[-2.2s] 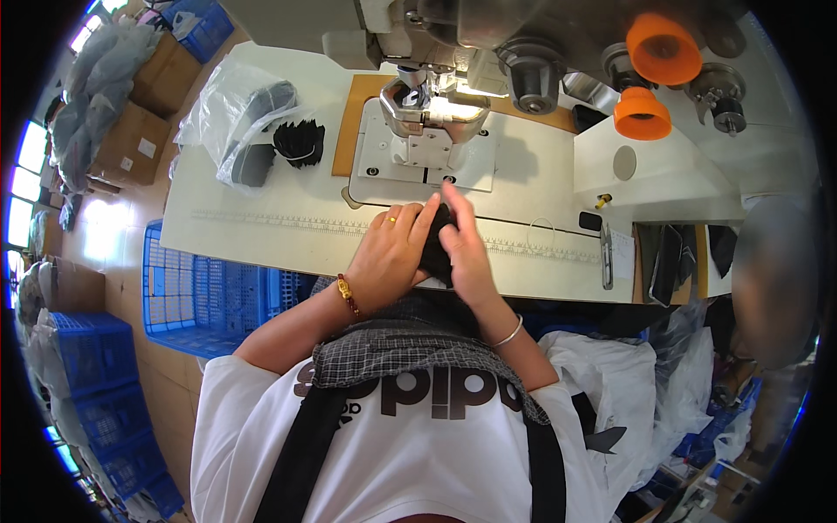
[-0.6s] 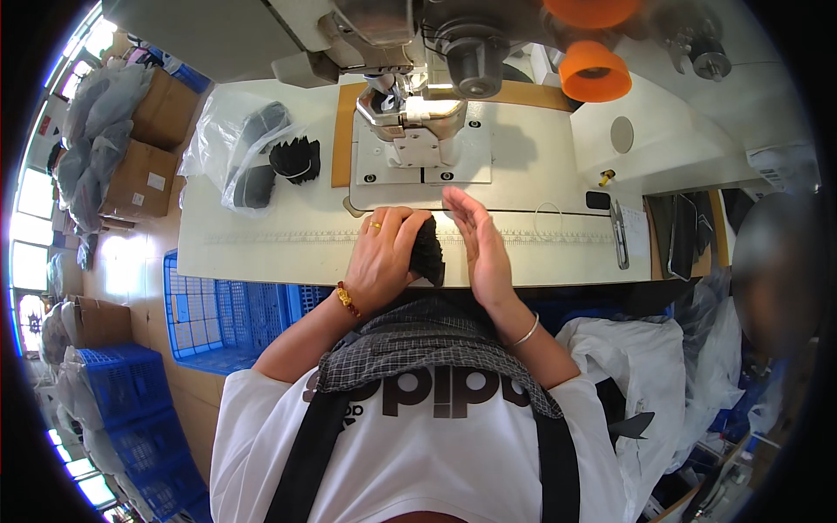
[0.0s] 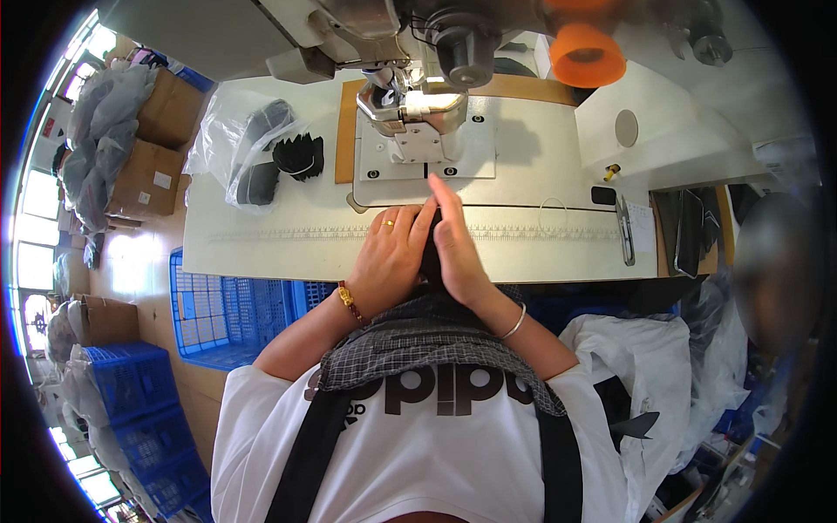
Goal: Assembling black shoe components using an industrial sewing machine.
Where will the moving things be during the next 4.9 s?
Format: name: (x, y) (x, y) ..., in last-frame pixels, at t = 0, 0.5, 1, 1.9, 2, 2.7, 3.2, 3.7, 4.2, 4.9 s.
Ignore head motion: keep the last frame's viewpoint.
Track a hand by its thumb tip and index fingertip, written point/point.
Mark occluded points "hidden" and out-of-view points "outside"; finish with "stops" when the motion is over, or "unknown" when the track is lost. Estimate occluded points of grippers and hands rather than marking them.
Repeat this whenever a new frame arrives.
stack of black shoe fabric pieces: (429, 248) (426, 242) (428, 242) (424, 243) (427, 244) (399, 220) (403, 222) (399, 237) (395, 245) (397, 249)
left hand: (423, 254)/(432, 195) (419, 261)/(431, 192) (428, 271)/(433, 193) (421, 261)/(433, 193) (419, 269)/(435, 198) (377, 224)/(427, 204) (369, 212)/(420, 203) (342, 208)/(418, 211) (352, 212)/(424, 219) (350, 221)/(420, 214)
right hand: (441, 223)/(435, 177) (455, 268)/(458, 261) (448, 265)/(453, 262) (443, 262)/(450, 254) (444, 262)/(451, 255) (437, 231)/(434, 186) (397, 259)/(429, 194) (408, 252)/(427, 219) (418, 253)/(427, 223) (432, 255)/(422, 236)

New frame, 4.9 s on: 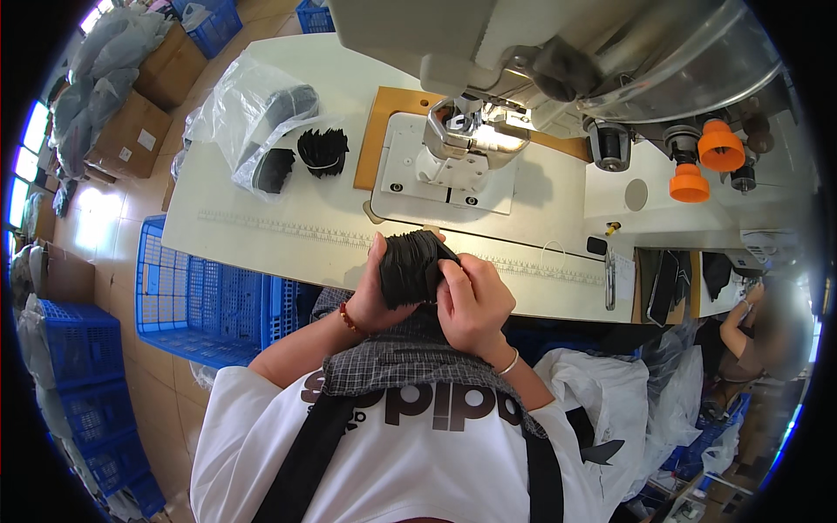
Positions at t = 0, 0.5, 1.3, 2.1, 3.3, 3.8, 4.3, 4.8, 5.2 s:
stack of black shoe fabric pieces: (413, 267) (416, 262) (406, 258) (411, 266) (418, 299) (415, 293) (407, 282) stops
left hand: (368, 230)/(437, 236) (367, 232)/(427, 236) (364, 229)/(416, 231) (373, 227)/(434, 232) (392, 255)/(445, 277) (387, 254)/(434, 270) (370, 240)/(429, 253) (373, 242)/(432, 254) (374, 240)/(438, 246)
right hand: (447, 278)/(445, 259) (453, 265)/(453, 247) (430, 269)/(436, 241) (428, 277)/(456, 230) (440, 320)/(443, 287) (442, 301)/(443, 275) (438, 292)/(442, 277) (434, 295)/(447, 281) (443, 292)/(447, 279)

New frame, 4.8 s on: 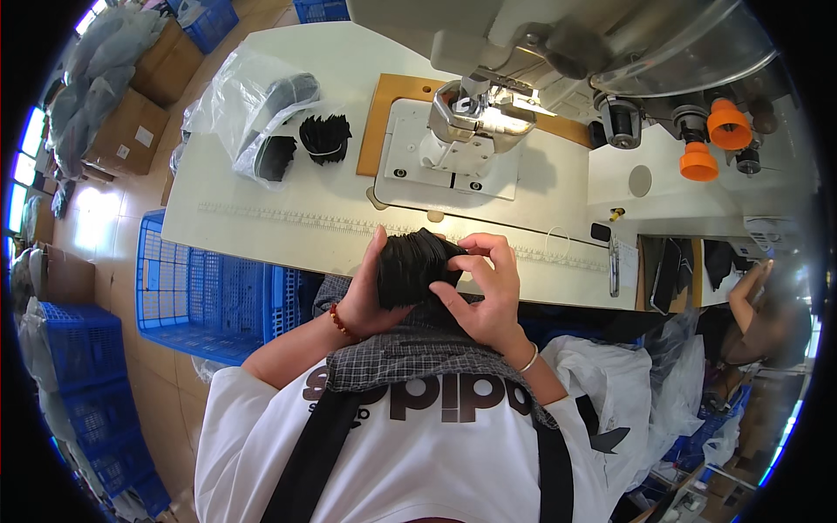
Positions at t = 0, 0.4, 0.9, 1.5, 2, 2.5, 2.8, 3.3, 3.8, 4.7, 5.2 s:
stack of black shoe fabric pieces: (415, 267) (416, 268) (417, 274) (430, 283) (431, 274) (429, 270) (430, 273) (426, 274) (428, 280) (430, 298) (428, 294)
left hand: (377, 228)/(437, 239) (378, 226)/(442, 232) (381, 235)/(444, 239) (395, 245)/(445, 239) (394, 233)/(445, 237) (388, 227)/(437, 235) (394, 230)/(442, 238) (389, 231)/(438, 242) (390, 238)/(443, 239) (403, 259)/(450, 258) (399, 250)/(445, 253)
right hand: (440, 281)/(453, 266) (449, 277)/(453, 265) (449, 278)/(445, 260) (452, 284)/(450, 267) (451, 281)/(454, 266) (449, 280)/(459, 246) (443, 281)/(452, 246) (449, 283)/(453, 271) (453, 287)/(459, 278) (447, 298)/(459, 292) (443, 296)/(449, 281)

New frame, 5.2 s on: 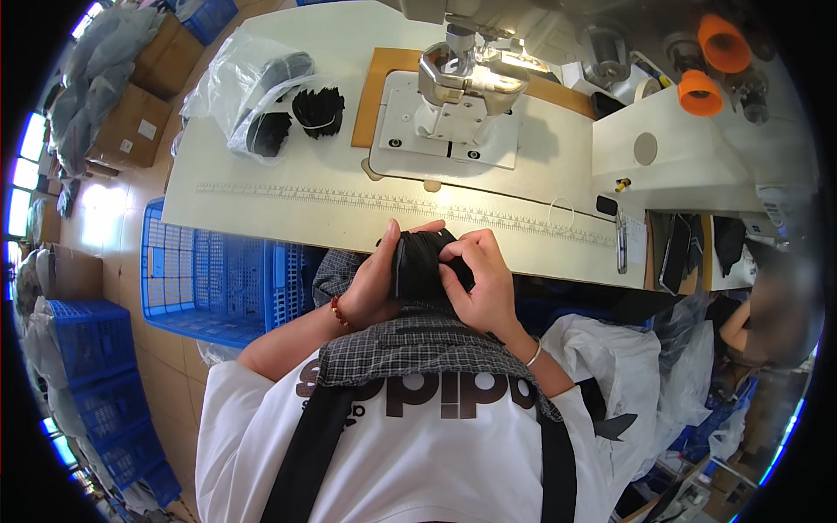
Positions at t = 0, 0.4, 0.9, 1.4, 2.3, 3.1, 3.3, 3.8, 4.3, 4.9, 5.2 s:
stack of black shoe fabric pieces: (425, 267) (429, 255) (423, 263) (455, 213) (458, 227) (463, 235) (465, 232) (464, 232) (450, 194) (431, 200) (439, 200)
left hand: (395, 220)/(444, 224) (388, 208)/(446, 231) (406, 213)/(455, 232) (473, 245)/(466, 172) (436, 239)/(461, 188) (440, 246)/(478, 186) (438, 237)/(478, 180) (452, 231)/(477, 191) (457, 210)/(464, 185) (405, 194)/(443, 180) (409, 203)/(437, 169)
right hand: (441, 268)/(447, 252) (435, 279)/(453, 208) (428, 283)/(437, 221) (439, 250)/(477, 173) (463, 244)/(476, 194) (484, 221)/(488, 172) (494, 217)/(486, 167) (504, 200)/(485, 166) (528, 203)/(511, 158) (414, 241)/(466, 172) (424, 235)/(457, 183)

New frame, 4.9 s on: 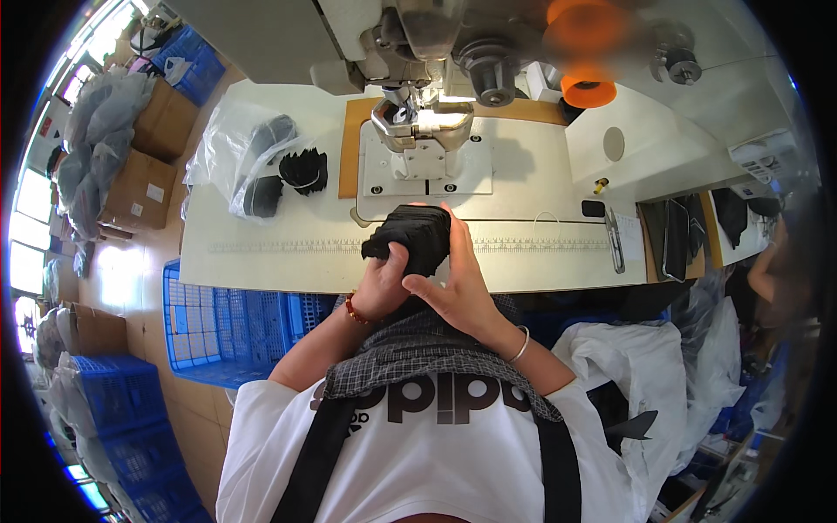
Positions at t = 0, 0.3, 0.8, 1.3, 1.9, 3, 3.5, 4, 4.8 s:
stack of black shoe fabric pieces: (413, 238) (421, 237) (397, 258) (401, 278) (405, 277) (411, 276) stops
left hand: (387, 237)/(425, 216) (390, 245)/(417, 207) (362, 226)/(408, 221) (393, 246)/(417, 253) (395, 243)/(423, 250) stops
right hand: (401, 278)/(443, 206) (412, 271)/(436, 218) (402, 290)/(421, 233) (421, 298)/(428, 269) (429, 282)/(428, 264) (426, 288)/(434, 267) (436, 278)/(433, 264) (428, 287)/(432, 270) (431, 290)/(435, 269)

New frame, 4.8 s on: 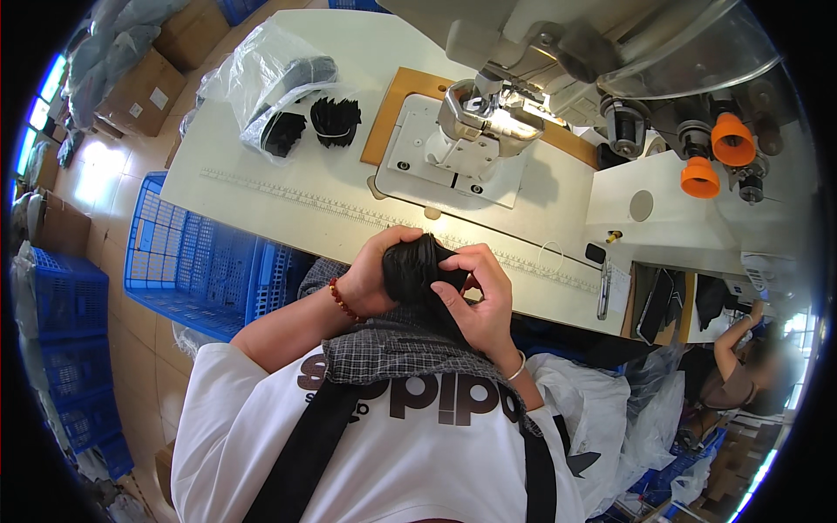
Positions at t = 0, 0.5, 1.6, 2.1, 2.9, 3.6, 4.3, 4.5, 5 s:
right hand: (434, 285)/(445, 265) (434, 284)/(444, 266) (438, 283)/(447, 271) (447, 275)/(448, 264) (444, 277)/(446, 265) (445, 279)/(447, 266) (442, 283)/(446, 269) (449, 277)/(447, 266) (432, 288)/(444, 269)

